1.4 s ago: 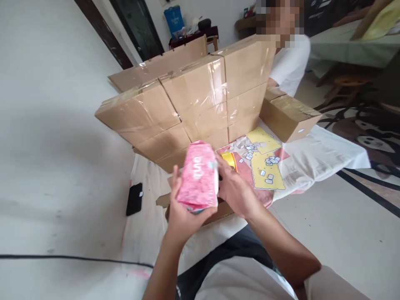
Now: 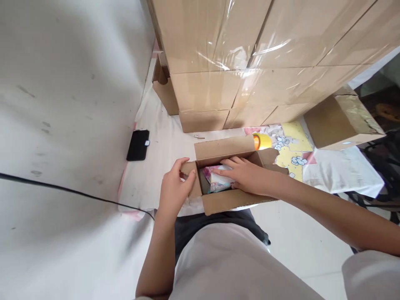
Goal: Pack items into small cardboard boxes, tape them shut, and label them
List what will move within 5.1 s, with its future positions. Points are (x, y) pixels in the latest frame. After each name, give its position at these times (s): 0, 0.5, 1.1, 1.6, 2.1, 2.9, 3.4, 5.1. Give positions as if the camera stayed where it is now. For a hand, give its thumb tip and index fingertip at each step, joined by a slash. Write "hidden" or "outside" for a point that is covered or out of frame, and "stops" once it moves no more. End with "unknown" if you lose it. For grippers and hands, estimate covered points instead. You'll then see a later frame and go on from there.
small cardboard box with glossy taped flaps: (231, 179) (233, 181) (223, 180) (228, 183) (231, 178) (234, 172) (240, 169) (245, 171)
pink wet wipes pack: (219, 178) (229, 173) (237, 175) (232, 174) (232, 170) (232, 170) hidden hidden
left hand: (195, 171)/(190, 160) (197, 190)/(201, 180) (227, 183)/(251, 184) (226, 181)/(247, 183) (198, 196)/(197, 174) (210, 184)/(205, 166) (221, 184)/(236, 168) (300, 193)/(296, 204)
right hand: (232, 182)/(211, 173) (273, 163)/(275, 149) (270, 166)/(268, 152) (271, 165)/(267, 151) (275, 170)/(270, 157) (262, 159)/(263, 140) (272, 163)/(265, 156) unknown

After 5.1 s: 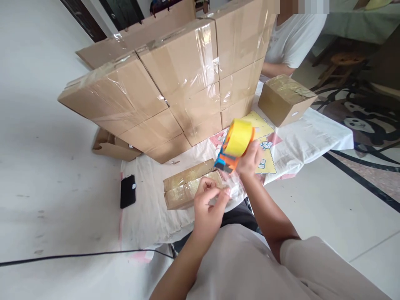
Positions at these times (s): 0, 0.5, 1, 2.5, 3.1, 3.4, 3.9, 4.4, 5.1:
small cardboard box with glossy taped flaps: (189, 185) (189, 185) (189, 185) (180, 188) (186, 185) (187, 184) (190, 186) (190, 186) (186, 186)
strip of clear tape: hidden (136, 194) (179, 201) (181, 189) (186, 184) (187, 182) (191, 179) (188, 189) (184, 188)
left hand: (227, 187)/(231, 197) (134, 195)/(136, 195) (176, 199)/(177, 210) (182, 199)/(177, 190) (183, 192)/(180, 186) (186, 193)/(184, 186) (192, 195)/(186, 191) (192, 198)/(185, 190) (178, 200)/(181, 187)

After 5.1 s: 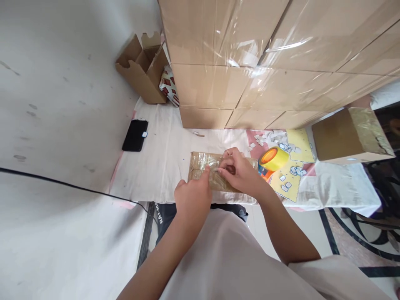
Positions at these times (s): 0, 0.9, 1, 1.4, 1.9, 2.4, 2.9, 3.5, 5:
small cardboard box with glossy taped flaps: (217, 172) (215, 171) (215, 171) (216, 172) (220, 172) (226, 174) (241, 176) (246, 181) (256, 181)
left hand: (202, 181)/(207, 168) (204, 185)/(214, 170) (207, 187)/(214, 174) (209, 192)/(215, 182) (208, 191)/(215, 180) (206, 195)/(215, 187) (222, 183)/(230, 155) (221, 180)/(231, 159) (221, 180)/(230, 159)
right hand: (221, 170)/(224, 161) (219, 170)/(221, 165) (219, 169)/(221, 164) (220, 158)/(223, 161) (219, 152)/(234, 150) (255, 183)/(248, 179) (295, 197)/(291, 191) (291, 184)/(281, 176) (254, 182)/(254, 185)

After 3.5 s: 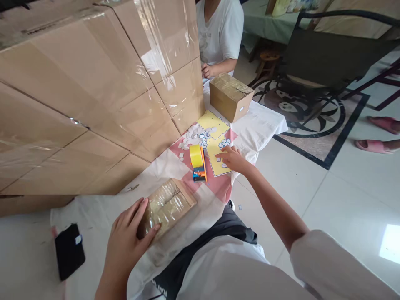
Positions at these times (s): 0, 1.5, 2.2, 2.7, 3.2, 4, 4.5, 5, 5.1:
small cardboard box with glossy taped flaps: (166, 208) (167, 206) (163, 207) (169, 215) (224, 199) (229, 91) (218, 95) stops
small plain cardboard box: (31, 204) (31, 204) (31, 204) (31, 204) (31, 204) (31, 204) outside (7, 176) (8, 192)
white packet with brown pattern: (44, 190) (44, 190) (44, 190) (44, 190) (44, 190) (44, 190) (44, 190) (29, 187) (29, 201)
small white label sticker: hidden hidden (190, 187) (205, 192) hidden hidden (230, 105) stops
left hand: (155, 222)/(148, 199) (156, 222)/(148, 199) (155, 222)/(149, 199) (154, 231)/(155, 205) (132, 230)/(134, 206) (132, 240)/(136, 238) (25, 205)/outside (43, 191)/(39, 190) (35, 202)/(37, 202)
right hand: (225, 158)/(216, 158) (191, 189)/(191, 193) (194, 197)/(183, 188) (197, 226)/(192, 188) (258, 218)/(258, 178) (227, 99)/(239, 79) unknown

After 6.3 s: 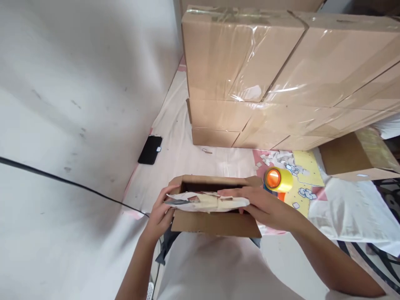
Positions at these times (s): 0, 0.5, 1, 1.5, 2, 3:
small plain cardboard box: (216, 208) (212, 220) (211, 218) (211, 219) (213, 221) (213, 216)
white packet with brown pattern: (208, 202) (206, 207) (198, 214) (208, 214) stops
left hand: (174, 203)/(183, 204) (171, 216)/(182, 217) (171, 219)/(181, 216) (167, 234)/(172, 215) (181, 201)/(173, 209) (175, 203)/(190, 193)
right hand: (244, 200)/(222, 196) (223, 221)/(214, 215) (216, 222)/(215, 225) (262, 210)/(259, 205) (246, 207)/(248, 203) (245, 226)/(247, 210)

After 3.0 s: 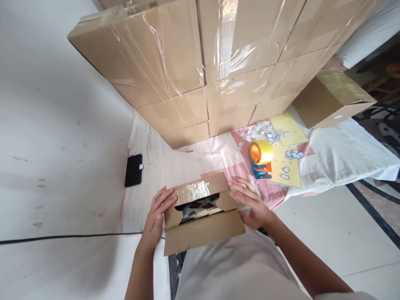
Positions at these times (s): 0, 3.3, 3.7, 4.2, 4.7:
tape dispenser with yellow roll: (261, 158) (290, 211) (282, 184) (273, 159) (251, 156)
small plain cardboard box: (201, 212) (207, 178) stops
strip of clear tape: hidden hidden (251, 180) (220, 165) hidden
left hand: (159, 214)/(175, 198) (285, 189)/(262, 141) (257, 178)/(247, 149) (219, 164)/(215, 156) (187, 180)/(176, 162)
right hand: (235, 210)/(228, 195) (356, 213)/(294, 215) (306, 176)/(295, 167) (259, 159)/(271, 143) unknown

